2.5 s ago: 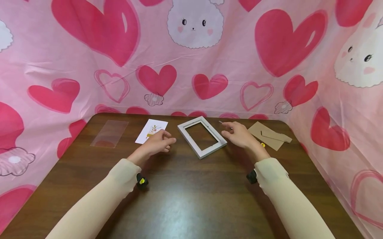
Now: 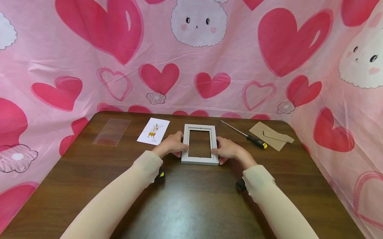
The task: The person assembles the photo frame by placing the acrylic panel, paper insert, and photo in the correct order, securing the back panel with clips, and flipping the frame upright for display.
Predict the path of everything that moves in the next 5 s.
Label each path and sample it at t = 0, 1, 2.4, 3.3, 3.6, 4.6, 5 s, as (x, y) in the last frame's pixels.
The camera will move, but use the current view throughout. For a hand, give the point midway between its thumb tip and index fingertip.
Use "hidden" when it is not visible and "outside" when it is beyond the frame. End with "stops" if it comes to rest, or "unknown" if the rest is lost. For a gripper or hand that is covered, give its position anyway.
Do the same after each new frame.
left hand: (186, 145) (183, 150) (119, 117) (107, 136) (105, 137) (98, 139) unknown

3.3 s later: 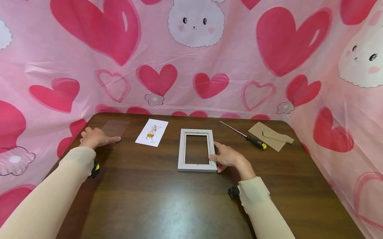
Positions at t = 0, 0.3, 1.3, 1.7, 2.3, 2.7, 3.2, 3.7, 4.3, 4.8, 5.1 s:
clear acrylic panel: (110, 133) (110, 133) (108, 136) (109, 135) (111, 135) (111, 132) (120, 127) (139, 129) (166, 132) (184, 138) (192, 140)
left hand: (105, 138) (103, 139) (96, 141) unknown

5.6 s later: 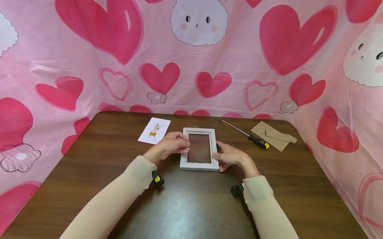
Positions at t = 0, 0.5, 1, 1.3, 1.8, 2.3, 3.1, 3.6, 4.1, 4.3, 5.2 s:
left hand: (189, 143) (191, 145) (191, 145) (191, 140) (192, 143) (192, 143) (192, 144) (191, 149) (192, 148) (192, 147) (182, 131)

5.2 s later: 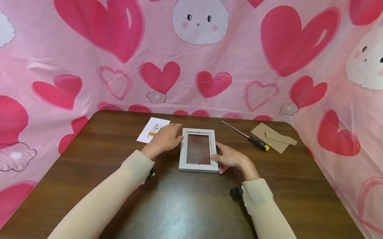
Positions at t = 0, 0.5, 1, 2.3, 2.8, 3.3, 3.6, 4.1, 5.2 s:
white photo card with deer drawing: (153, 130) (153, 130) (154, 131) (156, 132) (156, 132) (155, 132) (156, 132) (159, 130) (168, 124)
left hand: (182, 131) (163, 123) (159, 130) (161, 131) (163, 130) (163, 131) (163, 129) (162, 128) (162, 112)

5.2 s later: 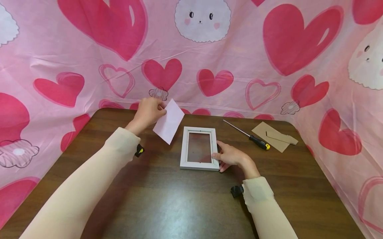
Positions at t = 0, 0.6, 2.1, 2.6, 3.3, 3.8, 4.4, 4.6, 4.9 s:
white photo card with deer drawing: (169, 121) (187, 134) (199, 145) stops
left hand: (164, 109) (179, 127) (189, 139) (189, 138) (189, 137) (189, 139) (185, 137) (184, 139) (183, 143)

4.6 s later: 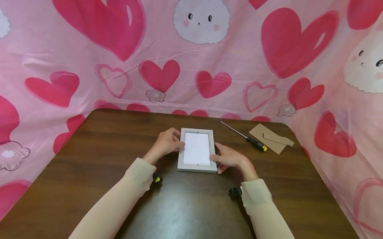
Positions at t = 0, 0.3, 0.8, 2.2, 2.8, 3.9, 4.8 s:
brown cardboard back panel: (270, 138) (270, 138) (270, 138) (271, 139) (276, 135) (223, 129) (201, 143)
left hand: (182, 141) (181, 145) (180, 149) stops
right hand: (211, 151) (217, 146) (256, 122) (276, 134) (284, 128) (232, 125) (208, 139)

